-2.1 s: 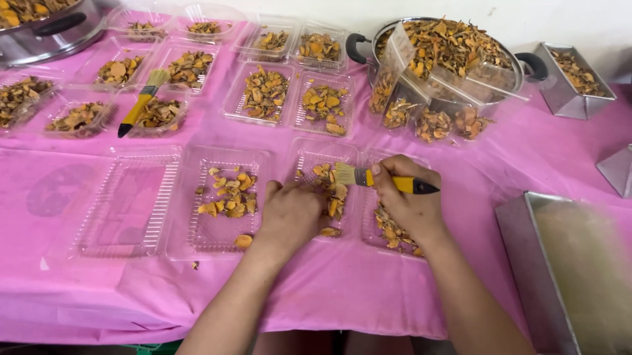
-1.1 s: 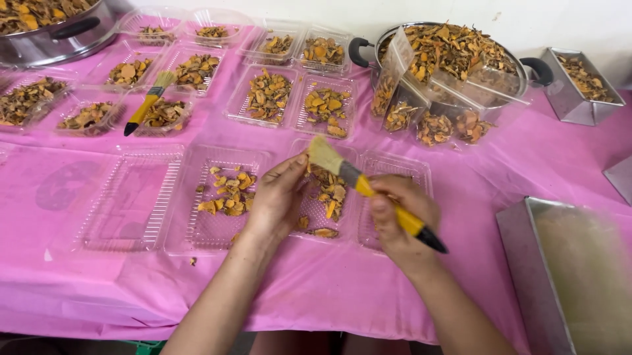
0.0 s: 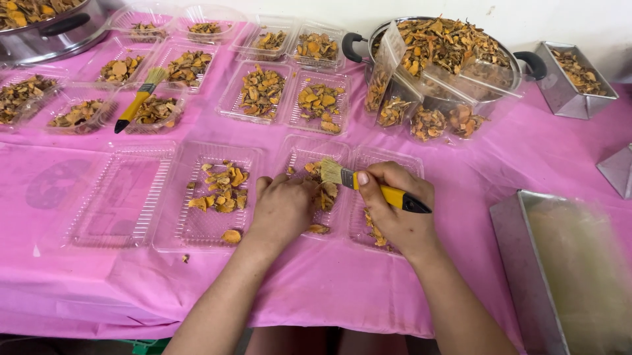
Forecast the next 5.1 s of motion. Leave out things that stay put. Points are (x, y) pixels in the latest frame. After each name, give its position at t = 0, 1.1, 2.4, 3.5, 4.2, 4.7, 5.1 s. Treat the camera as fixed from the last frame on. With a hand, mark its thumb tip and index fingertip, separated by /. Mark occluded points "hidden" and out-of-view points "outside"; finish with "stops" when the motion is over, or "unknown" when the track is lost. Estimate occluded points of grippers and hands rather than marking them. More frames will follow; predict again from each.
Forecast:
yellow and black paintbrush: (375, 187) (366, 197) (368, 193) (362, 204) (374, 188) (378, 185) (372, 184)
dried turmeric slice: hidden hidden hidden (307, 156) (211, 144) hidden hidden
left hand: (311, 202)/(310, 197) (296, 167)/(295, 149) (302, 215)/(290, 209) (298, 167)/(297, 147) (196, 156)/(204, 146) (322, 200)/(319, 188) (315, 173)/(314, 150)
right hand: (364, 172)/(362, 185) (351, 186)/(352, 199) (353, 181)/(352, 190) (342, 200)/(346, 202) (359, 177)/(356, 187) (367, 170)/(365, 181) (361, 176)/(361, 176)

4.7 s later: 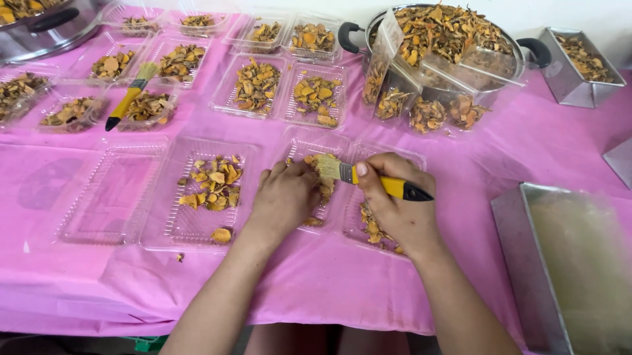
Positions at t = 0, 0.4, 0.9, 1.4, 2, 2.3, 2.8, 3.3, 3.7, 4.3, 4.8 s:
yellow and black paintbrush: (372, 179) (366, 180) (361, 191) (365, 188) (359, 184) (363, 183) (365, 183) (380, 178) (368, 198) (378, 192) (368, 205)
clear plastic clamshell with dried slices: (348, 188) (348, 188) (348, 188) (348, 188) (348, 188) (357, 202) stops
dried turmeric slice: hidden hidden hidden hidden hidden hidden (300, 158) (306, 161) (310, 167) stops
left hand: (318, 195)/(315, 183) (310, 168)/(308, 145) (290, 152)/(276, 132) (205, 158)/(205, 141) (319, 206)/(317, 202) (320, 210)/(323, 210) (303, 160)/(310, 152) (310, 160)/(314, 153) stops
right hand: (360, 165)/(359, 176) (354, 171)/(355, 171) (342, 185)/(345, 185) (349, 177)/(350, 181) (347, 172)/(348, 181) (350, 169)/(351, 179) (362, 171)/(361, 179) (382, 165)/(375, 171) (350, 183)/(357, 202) (370, 175)/(370, 186) (349, 189)/(358, 202)

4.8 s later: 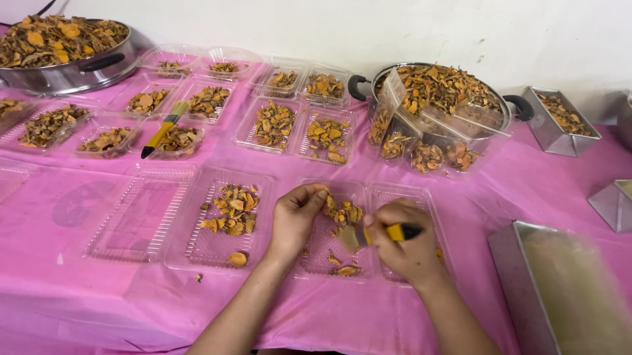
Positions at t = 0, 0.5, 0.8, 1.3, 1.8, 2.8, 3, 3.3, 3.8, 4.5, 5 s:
yellow and black paintbrush: (381, 235) (389, 221) (390, 222) (395, 217) (382, 220) (389, 218) (387, 218) (393, 216) (394, 223) (375, 221) (388, 218)
left hand: (326, 194)/(330, 187) (267, 174)/(271, 169) (214, 204)/(214, 203) (332, 222)/(329, 212) (334, 195)/(337, 191) (245, 191)/(235, 188) (295, 204)/(292, 186) (331, 223)/(331, 219) (335, 194)/(343, 191) (330, 193)/(335, 186) (322, 224)/(320, 218)
right hand: (364, 219)/(372, 231) (375, 203)/(379, 223) (376, 204)/(380, 223) (384, 198)/(388, 215) (368, 207)/(371, 217) (382, 203)/(381, 210) (380, 202)/(379, 213) (384, 199)/(384, 209) (385, 206)/(388, 213) (362, 213)/(367, 218) (378, 200)/(382, 214)

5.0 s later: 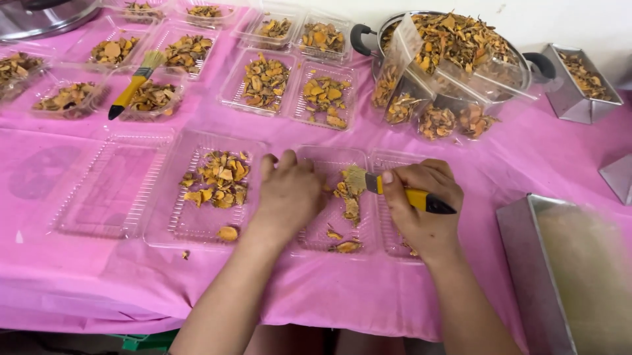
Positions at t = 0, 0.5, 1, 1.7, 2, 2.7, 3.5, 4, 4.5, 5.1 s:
yellow and black paintbrush: (398, 191) (381, 203) (382, 198) (398, 195) (404, 192) (374, 202) (399, 191) (394, 194) (374, 205) (400, 197)
left hand: (320, 195)/(318, 188) (331, 162)/(336, 159) (329, 168)/(334, 150) (323, 193)/(322, 195) (325, 181)/(326, 182) (302, 154)/(308, 149) (338, 199)/(335, 193) (341, 202)/(338, 200) (324, 154)/(329, 138) (315, 150)/(326, 139)
right hand: (388, 171)/(390, 186) (364, 182)/(375, 201) (365, 191)/(369, 197) (382, 174)/(388, 189) (387, 177)/(389, 188) (352, 191)/(361, 197) (385, 173)/(391, 185) (382, 175)/(387, 186) (355, 192)/(364, 200) (393, 188)/(390, 189)

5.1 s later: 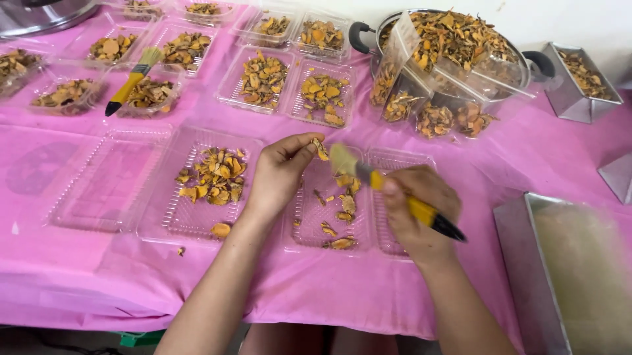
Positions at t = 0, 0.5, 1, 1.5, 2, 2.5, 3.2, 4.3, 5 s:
yellow and black paintbrush: (395, 192) (372, 198) (393, 183) (397, 183) (391, 199) (373, 207) (400, 192) stops
left hand: (311, 145)/(322, 134) (307, 144)/(321, 139) (353, 199)/(348, 187) (337, 167)/(335, 170) (313, 162)/(324, 158) (320, 159)/(323, 165) (309, 183)/(304, 164) (332, 186)/(329, 187) (326, 151)/(335, 161)
right hand: (388, 183)/(385, 184) (355, 187)/(360, 194) (380, 167)/(382, 174) (391, 173)/(387, 175) (378, 183)/(378, 193) (355, 193)/(364, 200) (385, 173)/(388, 180) (387, 172)/(388, 180) (398, 177)/(390, 180)

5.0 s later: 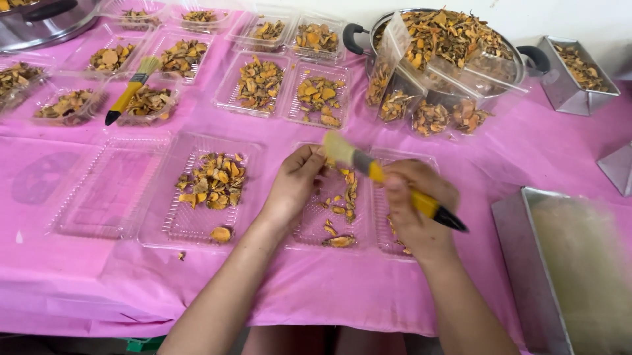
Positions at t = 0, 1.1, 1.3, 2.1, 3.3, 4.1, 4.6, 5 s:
yellow and black paintbrush: (393, 184) (380, 192) (386, 189) (380, 200) (389, 188) (378, 191) (397, 188) (386, 195)
round dried turmeric slice: hidden hidden hidden hidden (353, 195) (324, 149) (326, 162) (320, 161)
left hand: (321, 151)/(330, 161) (317, 165)/(325, 153) (314, 194)/(304, 188) (303, 146)/(309, 149) (360, 209)/(352, 185) (320, 157)/(326, 155) (327, 172)/(329, 167) (315, 169)/(312, 147)
right hand: (390, 174)/(383, 178) (367, 177)/(371, 189) (373, 174)/(374, 183) (367, 194)/(370, 198) (376, 171)/(383, 184) (365, 187)/(367, 185) (388, 171)/(390, 182) (371, 184)/(372, 194)

